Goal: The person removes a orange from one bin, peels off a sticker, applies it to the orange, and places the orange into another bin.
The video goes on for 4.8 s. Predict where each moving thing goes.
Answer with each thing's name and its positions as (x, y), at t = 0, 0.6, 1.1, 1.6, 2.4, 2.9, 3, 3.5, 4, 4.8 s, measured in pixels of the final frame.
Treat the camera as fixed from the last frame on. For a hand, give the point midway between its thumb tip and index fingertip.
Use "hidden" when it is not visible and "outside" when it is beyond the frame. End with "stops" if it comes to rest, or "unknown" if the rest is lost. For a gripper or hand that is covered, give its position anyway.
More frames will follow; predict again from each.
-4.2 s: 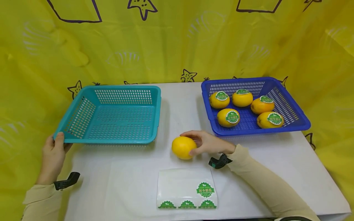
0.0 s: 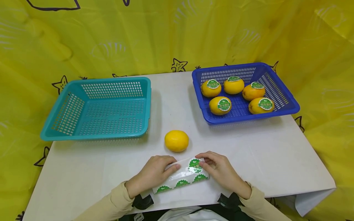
round green and white sticker: (195, 165) (197, 166) (192, 159) (182, 148) (177, 140) stops
white sticker backing sheet: (180, 174) (179, 173) (178, 166) stops
left hand: (182, 168) (181, 165) (179, 159) (177, 151) (172, 142) (171, 142) (171, 142) (171, 144) (169, 144) (169, 140)
right hand: (201, 161) (206, 164) (202, 157) (193, 149) (188, 143) (188, 142) (188, 142) (189, 143) (188, 144) (230, 126)

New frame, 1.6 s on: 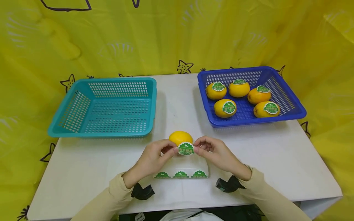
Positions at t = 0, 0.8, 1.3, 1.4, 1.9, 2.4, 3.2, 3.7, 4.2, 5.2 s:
yellow-orange citrus fruit: (181, 141) (181, 141) (181, 141) (181, 141) (181, 141) (181, 141) (181, 141) (181, 143) (181, 142) (244, 101)
round green and white sticker: (186, 149) (181, 141) (181, 142) (181, 142) (182, 141) (181, 141) (181, 142) (181, 142) (181, 141) (246, 95)
left hand: (181, 151) (176, 143) (175, 143) (175, 143) (175, 144) (173, 145) (173, 140) (180, 142) (182, 144) (246, 101)
right hand: (197, 150) (192, 145) (192, 144) (192, 144) (193, 145) (192, 145) (236, 128) (295, 106) (305, 108) (305, 109)

